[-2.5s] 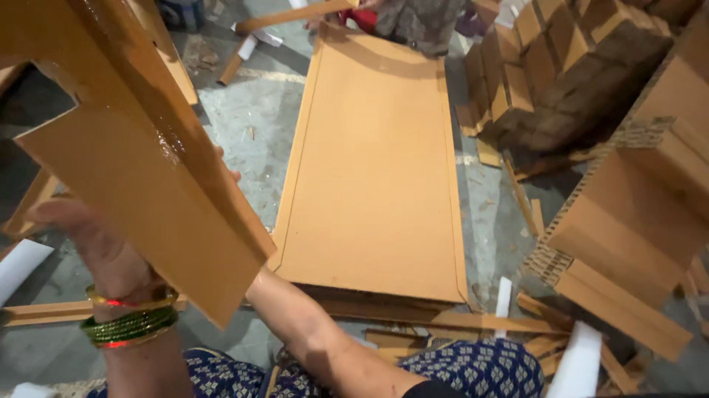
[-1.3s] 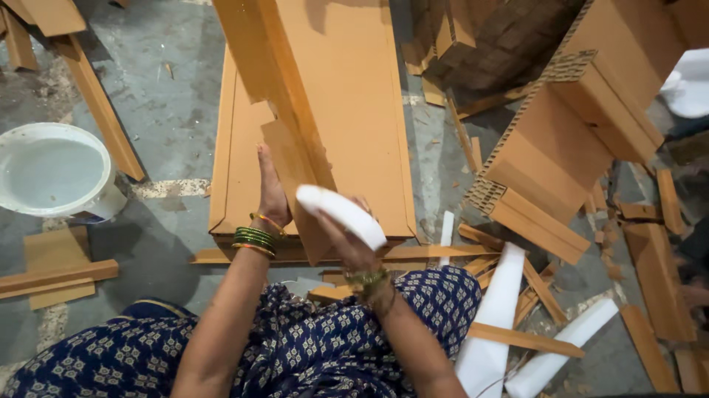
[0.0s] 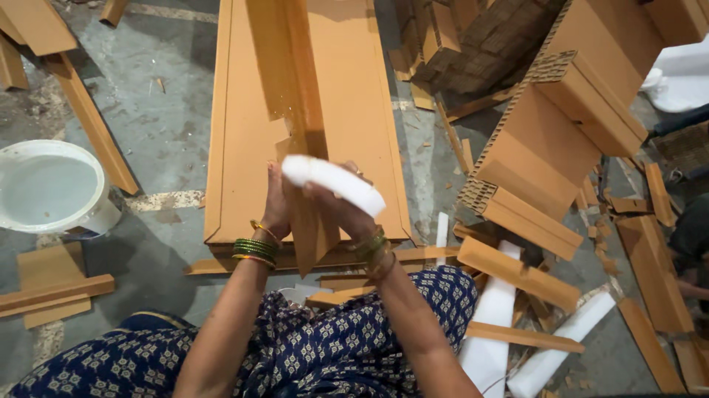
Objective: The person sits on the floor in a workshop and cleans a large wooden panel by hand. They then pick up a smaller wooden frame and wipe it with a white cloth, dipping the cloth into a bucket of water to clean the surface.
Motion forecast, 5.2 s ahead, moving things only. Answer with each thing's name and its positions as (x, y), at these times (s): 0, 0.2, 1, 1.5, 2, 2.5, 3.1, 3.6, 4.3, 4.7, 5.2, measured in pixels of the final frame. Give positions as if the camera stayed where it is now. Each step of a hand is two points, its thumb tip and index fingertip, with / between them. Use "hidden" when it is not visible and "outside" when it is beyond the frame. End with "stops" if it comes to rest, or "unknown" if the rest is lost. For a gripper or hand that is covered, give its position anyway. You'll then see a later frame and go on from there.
notched brown cardboard angle strip: (295, 108) (302, 113) (292, 112) (279, 111) (247, 112) (268, 103) (248, 101) (245, 103) outside outside outside
white foam wiping pad: (335, 182) (345, 166) (327, 194) (333, 192) (334, 263) (316, 155) (324, 177) (298, 211) (51, 195) (77, 204) (115, 128)
left hand: (271, 164)/(309, 161) (276, 166)/(312, 158) (259, 155)/(303, 167) (251, 155)/(303, 156) (221, 154)/(272, 135) (240, 159)/(283, 145) (240, 149)/(269, 145) (245, 152)/(238, 123) outside outside outside
right hand: (308, 183)/(316, 163) (316, 173)/(330, 156) (309, 197)/(310, 181) (316, 203)/(316, 188) (320, 258)/(316, 248) (292, 162)/(294, 147) (307, 188)/(309, 170) (294, 212)/(292, 193) (73, 199)/(69, 177) (103, 200)/(80, 183) (123, 131)/(90, 142)

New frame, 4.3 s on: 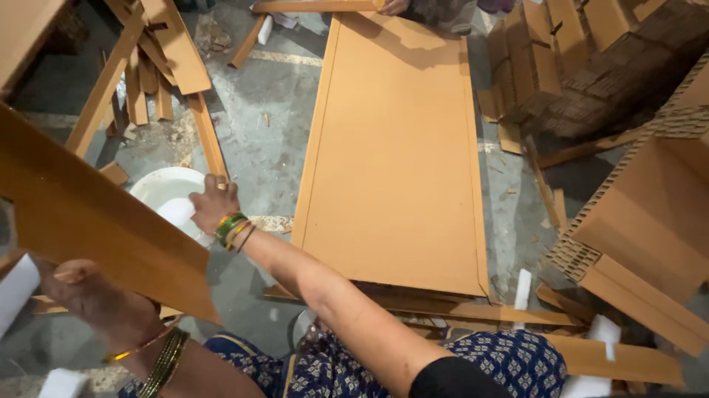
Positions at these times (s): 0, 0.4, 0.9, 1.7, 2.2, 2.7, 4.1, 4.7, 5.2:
notched brown cardboard angle strip: (72, 210) (78, 217) (26, 212) (361, 151) (360, 148) (361, 144) (288, 147) (306, 152) (331, 155)
white foam wiping pad: (176, 211) (194, 222) (235, 164) (412, 232) (403, 244) (396, 210) (406, 277) (405, 249) (394, 221)
left hand: (80, 273)/(60, 238) (81, 270)/(68, 221) (67, 298)/(38, 232) (341, 201)/(371, 193) (344, 205)/(356, 178) (353, 204)/(345, 165) (281, 195)/(317, 171) (293, 200)/(325, 174) (305, 199)/(344, 180)
right hand: (191, 216)/(191, 197) (213, 220)/(199, 204) (240, 167)/(215, 175) (390, 234)/(402, 218) (384, 245)/(394, 227) (379, 211)/(390, 195) (391, 270)/(398, 255) (382, 258)/(392, 241) (371, 226)/(378, 207)

